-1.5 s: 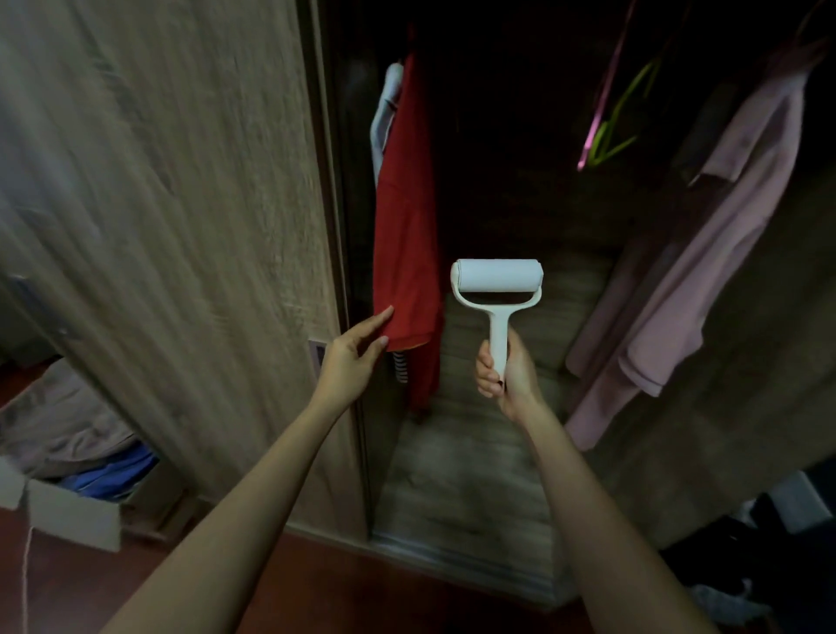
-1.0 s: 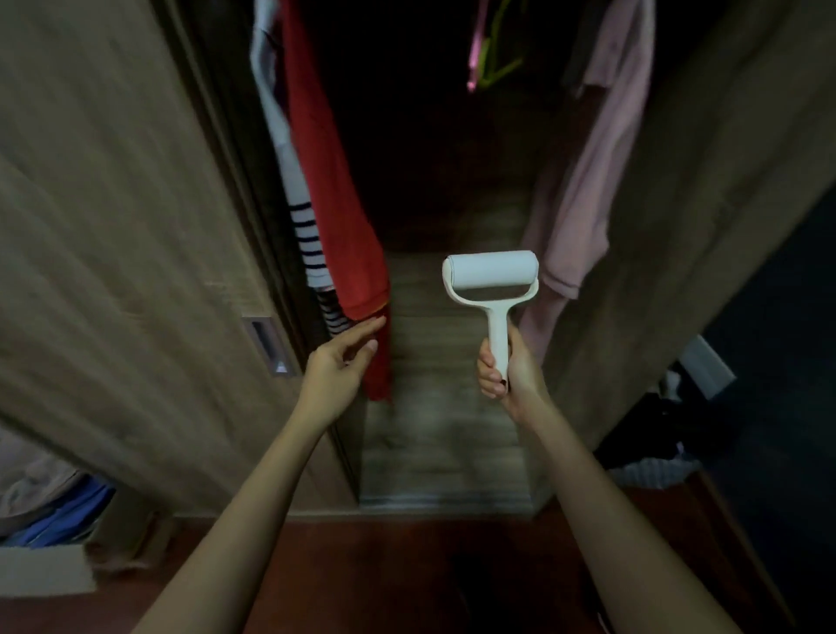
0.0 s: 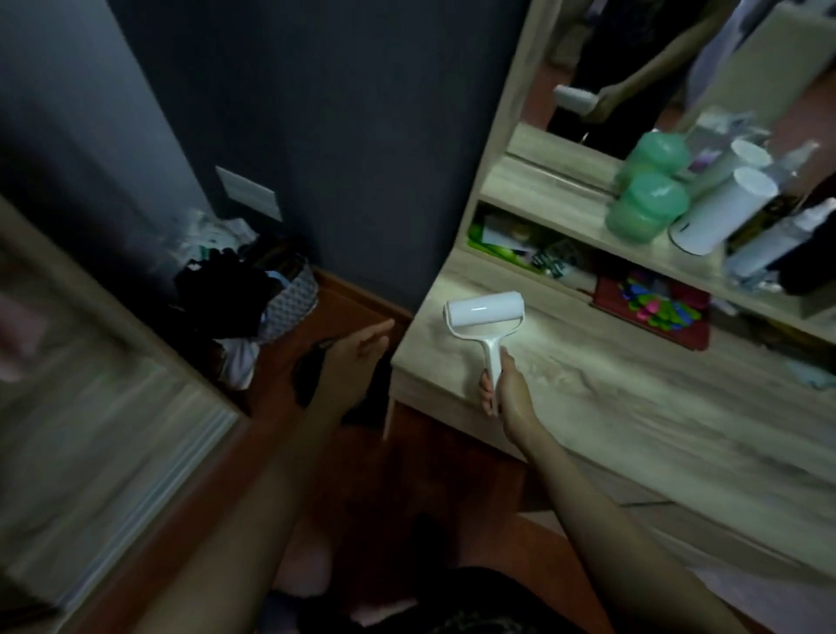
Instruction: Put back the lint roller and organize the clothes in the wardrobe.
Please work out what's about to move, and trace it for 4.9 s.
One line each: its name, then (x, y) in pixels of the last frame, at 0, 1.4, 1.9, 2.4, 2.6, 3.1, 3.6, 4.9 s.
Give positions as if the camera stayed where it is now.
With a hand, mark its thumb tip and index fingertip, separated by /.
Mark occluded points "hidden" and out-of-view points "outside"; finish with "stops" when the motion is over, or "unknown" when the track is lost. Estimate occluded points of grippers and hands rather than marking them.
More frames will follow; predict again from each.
left hand: (383, 339)/(389, 324) (409, 355)/(403, 326) outside unknown
right hand: (503, 347)/(489, 388) (472, 334)/(477, 312) (94, 249)/(79, 218) unknown

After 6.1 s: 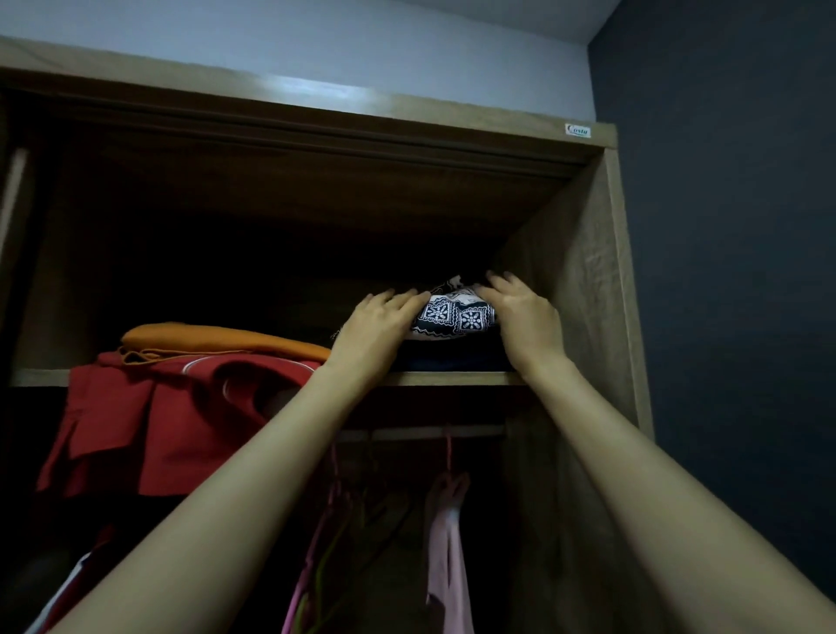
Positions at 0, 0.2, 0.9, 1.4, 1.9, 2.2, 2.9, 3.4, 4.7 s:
navy and white patterned garment: (451, 314) (456, 321) (454, 326) (448, 310) (446, 331) (431, 330) stops
orange T-shirt: (222, 341) (222, 341) (222, 341) (222, 341) (222, 341) (222, 341) (222, 341) (176, 340) (165, 331)
left hand: (403, 320)/(424, 284) (413, 328)/(431, 282) (405, 333)/(433, 292) (407, 311)/(431, 276) (432, 363)/(417, 313) (349, 352)/(356, 314) (187, 364)/(197, 302) (188, 334)/(210, 314) (190, 362)/(165, 292)
right hand: (496, 303)/(474, 282) (515, 337)/(476, 289) (510, 345)/(479, 292) (479, 307)/(468, 290) (482, 352)/(470, 300) (461, 351)/(447, 326) (239, 355)/(262, 308) (224, 361)/(270, 304) (255, 331)/(226, 300)

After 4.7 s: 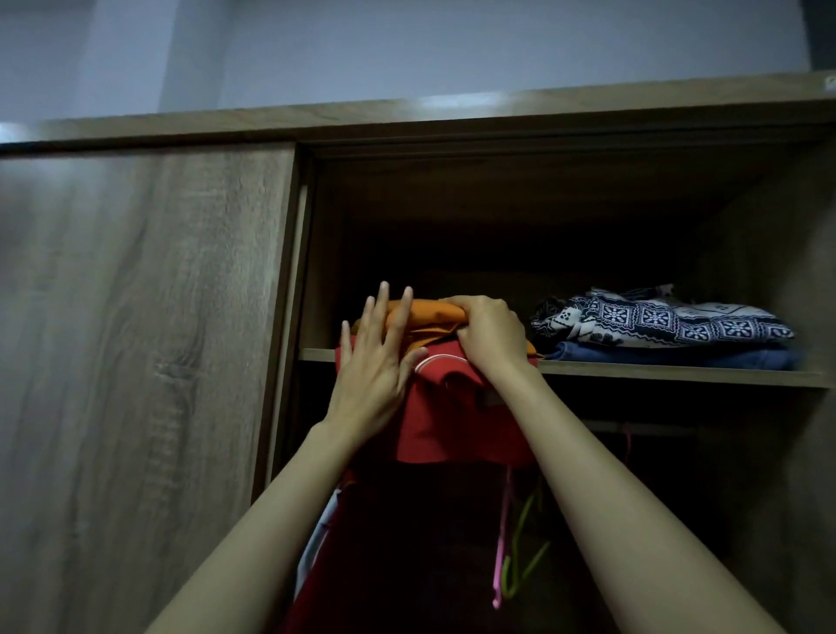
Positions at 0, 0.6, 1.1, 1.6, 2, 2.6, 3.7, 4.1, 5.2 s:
orange T-shirt: (428, 320) (427, 307) (508, 252) (557, 408) outside outside outside outside outside
left hand: (425, 346)/(406, 289) (459, 389)/(449, 337) (457, 386)/(449, 337) (473, 410)/(444, 333) (457, 413)/(437, 348) outside/(579, 578) (544, 625)/(566, 601) (479, 588)/outside outside
right hand: (462, 321)/(437, 295) (481, 309)/(460, 281) (603, 256)/(586, 202) (670, 371)/(632, 267) (637, 555)/(653, 598) (627, 627)/outside outside outside/(603, 633) (669, 627)/(643, 620)

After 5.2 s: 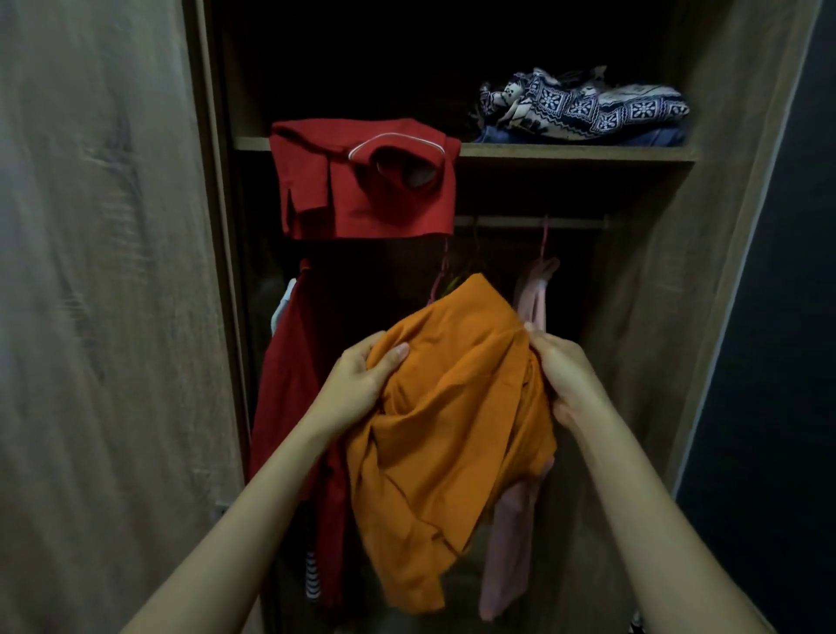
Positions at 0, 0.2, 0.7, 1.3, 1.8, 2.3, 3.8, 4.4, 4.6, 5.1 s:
orange T-shirt: (447, 425) (402, 445) (387, 476) (426, 492) (391, 482) (392, 474) (383, 489) (450, 502) (467, 509) (416, 492)
left hand: (408, 343)/(418, 344) (402, 321)/(414, 329) (391, 329)/(400, 338) (393, 332)/(403, 354) (395, 363)/(398, 373) (365, 360)/(372, 377) (297, 307)/(309, 317) (424, 397)/(411, 378) (417, 389)/(419, 383) (356, 337)/(366, 339)
right hand: (522, 325)/(510, 328) (492, 335)/(498, 310) (414, 387)/(417, 360) (455, 369)/(440, 372) (444, 370)/(430, 381) (460, 351)/(445, 369) (467, 439)/(456, 434) (428, 373)/(418, 386) (437, 372)/(441, 397) (451, 410)/(445, 412)

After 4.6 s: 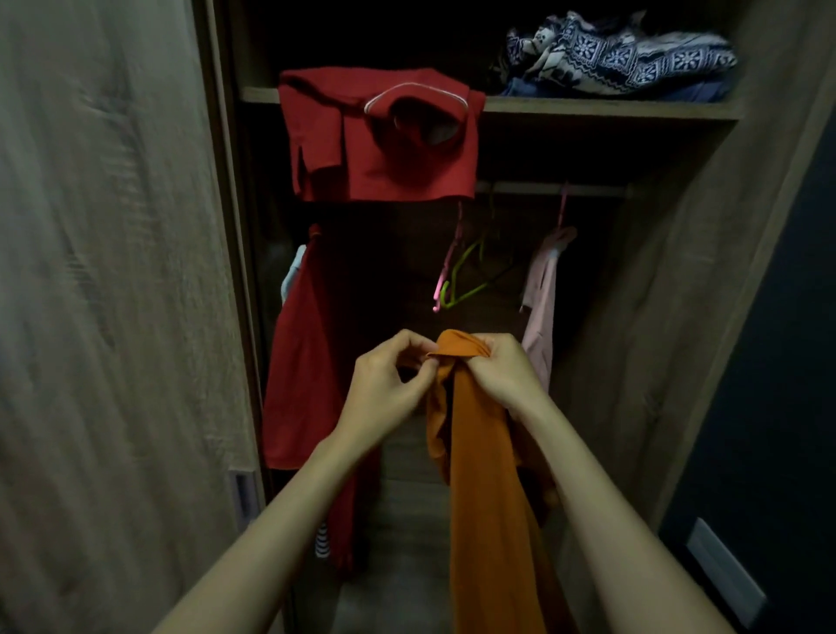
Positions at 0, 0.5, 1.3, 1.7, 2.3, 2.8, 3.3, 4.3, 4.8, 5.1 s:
orange T-shirt: (486, 477) (433, 460) (429, 467) (433, 465) (441, 444) (375, 435) (362, 418) (384, 440) (395, 477) (394, 484)
green plastic hanger: (468, 272) (468, 272) (468, 272) (468, 272) (468, 272) (468, 272) (469, 256) (537, 295) (531, 411) (519, 436)
left hand: (436, 358)/(438, 351) (372, 304)/(383, 306) (364, 337)/(389, 338) (361, 360)/(423, 338) (374, 367)/(377, 286) (360, 362)/(361, 284) (333, 344)/(330, 265) (357, 359)/(361, 287) (373, 372)/(385, 304) (360, 366)/(390, 298)
right hand: (456, 341)/(458, 366) (469, 379)/(463, 382) (501, 345)/(471, 332) (511, 343)/(500, 331) (484, 363)/(477, 309) (473, 261)/(479, 253) (454, 259)/(492, 256) (531, 372)/(541, 370) (531, 426)/(502, 438) (522, 446)/(502, 473)

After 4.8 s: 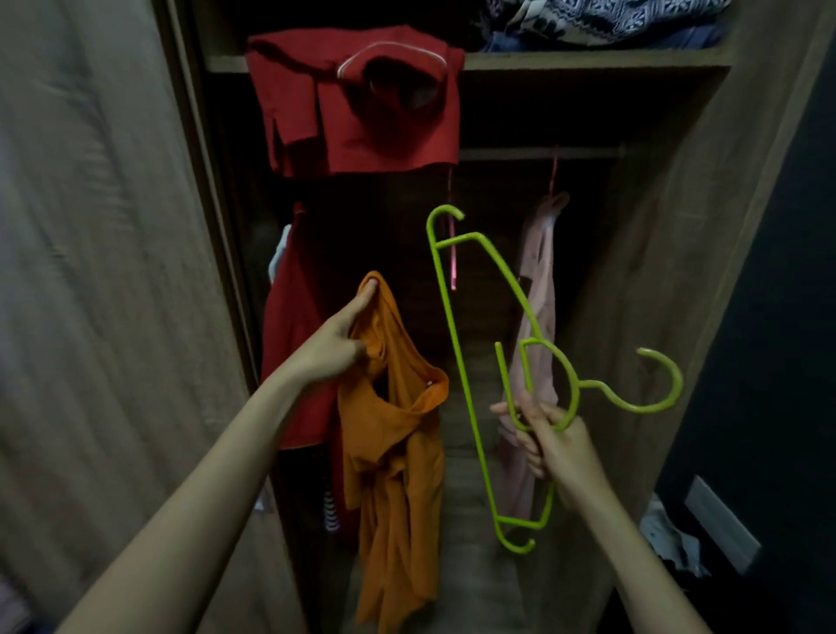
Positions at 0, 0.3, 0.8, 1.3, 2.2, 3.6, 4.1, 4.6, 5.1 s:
orange T-shirt: (392, 451) (390, 457) (415, 474) (425, 438) (370, 428) (433, 455) (431, 463) (476, 462) (434, 430)
green plastic hanger: (522, 379) (512, 405) (492, 396) (515, 349) (415, 265) (447, 301) (421, 288) (445, 301) (420, 269)
left hand: (364, 349)/(373, 281) (351, 344)/(377, 273) (409, 378)/(471, 319) (443, 306)/(470, 286) (321, 246)/(342, 225) (424, 290)/(429, 270) (385, 273)/(397, 253) (364, 312)/(366, 282) (324, 327)/(323, 289)
right hand: (523, 393)/(496, 407) (514, 414)/(496, 441) (472, 391)/(474, 429) (488, 356)/(488, 392) (485, 383)/(504, 376) (497, 272)/(494, 260) (540, 321)/(527, 335) (579, 330)/(558, 342) (472, 325)/(465, 331)

